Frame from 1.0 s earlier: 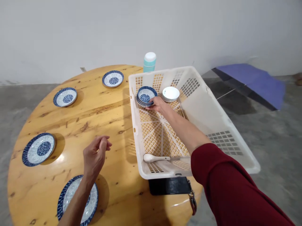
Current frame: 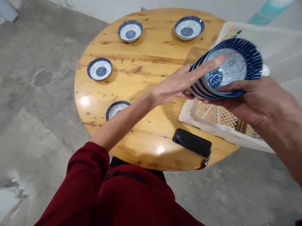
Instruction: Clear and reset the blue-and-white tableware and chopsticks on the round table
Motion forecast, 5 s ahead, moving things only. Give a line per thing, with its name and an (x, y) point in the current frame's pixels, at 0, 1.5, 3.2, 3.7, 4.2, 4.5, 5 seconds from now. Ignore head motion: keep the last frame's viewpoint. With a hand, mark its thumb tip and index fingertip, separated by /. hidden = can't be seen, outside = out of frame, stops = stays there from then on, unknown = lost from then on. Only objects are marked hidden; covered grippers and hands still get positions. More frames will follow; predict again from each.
blue-and-white bowl: (231, 68) (139, 67) (140, 63) stops
stack of blue-and-white bowls: (208, 77) (139, 74) (141, 71) stops
left hand: (201, 60)/(211, 86) (134, 68)/(135, 70) (130, 62)/(134, 63) (125, 67)/(126, 67) (108, 86)/(111, 87) (95, 107)/(99, 106) (81, 132)/(86, 129)
right hand: (217, 90)/(224, 70) (141, 76)/(143, 71) (148, 66)/(146, 71) (148, 64)/(150, 70) (154, 96)/(156, 95) (150, 134)/(152, 131) (136, 176)/(139, 172)

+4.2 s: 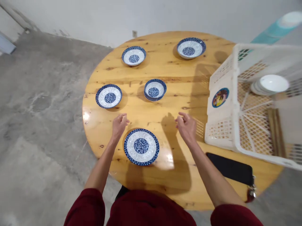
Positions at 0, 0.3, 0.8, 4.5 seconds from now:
left hand: (126, 117)/(128, 115) (114, 143)/(117, 139) (101, 174)/(105, 169) (88, 118)/(94, 119)
right hand: (179, 123)/(178, 119) (186, 169)/(184, 162) outside/(179, 218) (117, 179)/(116, 182)

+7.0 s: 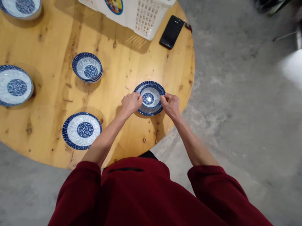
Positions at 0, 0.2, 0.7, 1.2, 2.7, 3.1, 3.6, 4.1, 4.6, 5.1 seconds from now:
blue-and-white bowl: (87, 67) (87, 67) (87, 67) (87, 67) (82, 87) (81, 135) (83, 136) (83, 137) (84, 136) (82, 131)
left hand: (140, 97)/(139, 103) (141, 97)/(141, 103) (127, 96)/(127, 103) (117, 105)/(118, 111) (66, 101)/(68, 108) (72, 145)/(71, 152) (74, 146)/(75, 152) (73, 147)/(68, 154) (73, 146)/(70, 154) (66, 147)/(68, 156)
right hand: (161, 97)/(165, 103) (162, 98)/(166, 105) (160, 99)/(163, 104) (160, 102)/(159, 105) (94, 94)/(101, 99) (92, 132)/(100, 134) (94, 136)/(100, 138) (94, 136)/(99, 138) (95, 136)/(99, 139) (95, 139)/(106, 144)

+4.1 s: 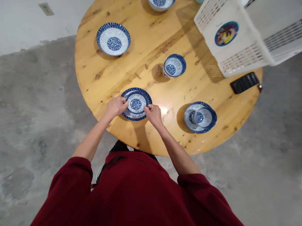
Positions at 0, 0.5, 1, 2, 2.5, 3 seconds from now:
left hand: (126, 104)/(122, 106) (126, 104)/(122, 107) (125, 100)/(120, 107) (174, 130)/(171, 121) (178, 134)/(175, 124) (176, 131)/(174, 123)
right hand: (145, 108)/(150, 112) (145, 108)/(149, 113) (150, 110)/(155, 119) (203, 182)/(199, 186) (188, 175)/(185, 177) (193, 174)/(191, 176)

